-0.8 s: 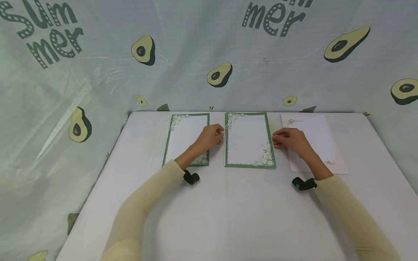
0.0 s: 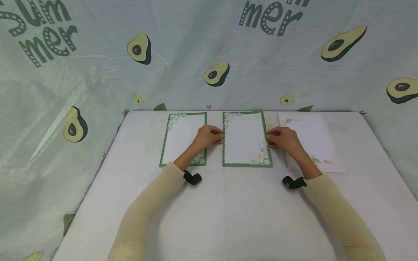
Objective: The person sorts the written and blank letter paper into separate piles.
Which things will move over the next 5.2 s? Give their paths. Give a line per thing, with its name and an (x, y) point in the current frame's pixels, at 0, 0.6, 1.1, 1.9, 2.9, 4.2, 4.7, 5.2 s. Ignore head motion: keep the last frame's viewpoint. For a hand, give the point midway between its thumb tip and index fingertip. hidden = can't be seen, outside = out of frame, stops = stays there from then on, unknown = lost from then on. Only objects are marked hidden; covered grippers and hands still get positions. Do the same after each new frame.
green-bordered letter paper: (246, 138) (245, 138) (244, 137) (236, 131) (212, 127) (184, 134) (185, 138) (186, 138)
left hand: (220, 135) (222, 134) (222, 133) (211, 127) (187, 124) (160, 130) (162, 134) (162, 135)
right hand: (265, 135) (263, 133) (262, 133) (256, 128) (232, 125) (201, 131) (202, 135) (204, 135)

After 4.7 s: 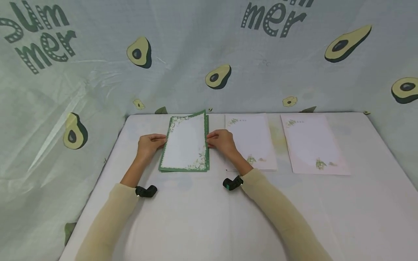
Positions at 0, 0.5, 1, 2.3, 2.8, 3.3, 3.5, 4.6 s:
left hand: (163, 138) (163, 139) (170, 139) (223, 140) (224, 141) (227, 139) (228, 140) (230, 136)
right hand: (204, 139) (206, 138) (223, 138) (272, 141) (271, 141) (269, 139) (270, 138) (276, 134)

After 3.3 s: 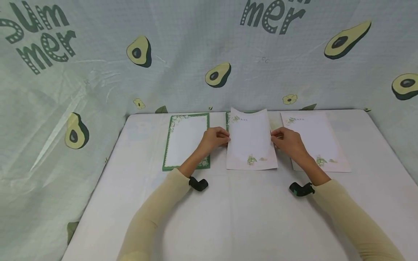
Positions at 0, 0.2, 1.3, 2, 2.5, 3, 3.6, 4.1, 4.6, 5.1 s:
pink floral letter paper: (250, 139) (252, 139) (256, 135) (262, 132) (267, 132) (270, 132) (281, 130) (295, 131) (308, 127) (317, 126)
left hand: (227, 137) (228, 138) (230, 134) (234, 131) (239, 133) (242, 133) (253, 132) (266, 134) (278, 129) (285, 129)
right hand: (270, 136) (270, 136) (277, 132) (284, 130) (289, 131) (293, 132) (305, 131) (321, 133) (333, 130) (342, 125)

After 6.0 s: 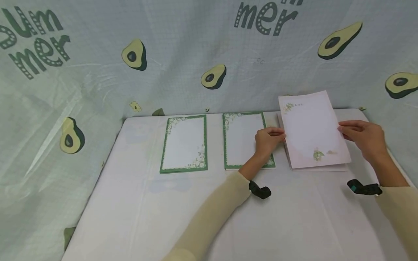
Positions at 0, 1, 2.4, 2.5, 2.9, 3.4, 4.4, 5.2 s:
pink floral letter paper: (312, 130) (312, 136) (309, 139) stops
left hand: (283, 133) (283, 135) (279, 134) (274, 132) (253, 129) (235, 129) (217, 131) (216, 136)
right hand: (336, 126) (334, 132) (334, 135) (335, 135) (327, 133) (305, 134) (278, 138) (269, 139)

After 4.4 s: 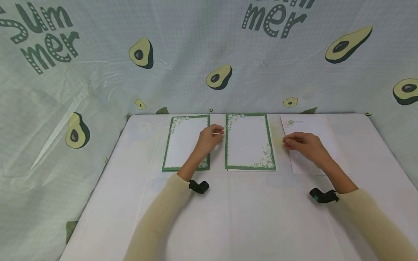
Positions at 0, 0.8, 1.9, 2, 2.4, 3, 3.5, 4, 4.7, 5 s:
green-bordered letter paper: (249, 141) (249, 141) (249, 141) (249, 141) (250, 141) (250, 136) (247, 133) (242, 131) (229, 131) (223, 130)
left hand: (221, 132) (220, 136) (222, 137) (224, 137) (226, 136) (226, 132) (222, 131) (216, 129) (202, 130) (197, 129)
right hand: (282, 141) (273, 141) (269, 141) (269, 141) (269, 140) (269, 135) (267, 134) (263, 132) (250, 131) (245, 131)

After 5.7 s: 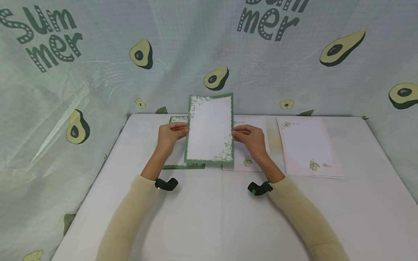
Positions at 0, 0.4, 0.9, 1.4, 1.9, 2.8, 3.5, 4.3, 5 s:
green-bordered letter paper: (210, 128) (203, 128) (193, 130) (187, 133) (184, 138) (186, 140) stops
left hand: (185, 127) (177, 127) (168, 128) (162, 131) (161, 135) (163, 138) (177, 136) (209, 139) (220, 136)
right hand: (230, 130) (223, 130) (212, 133) (204, 135) (201, 138) (203, 140) (233, 139) (264, 142) (267, 139)

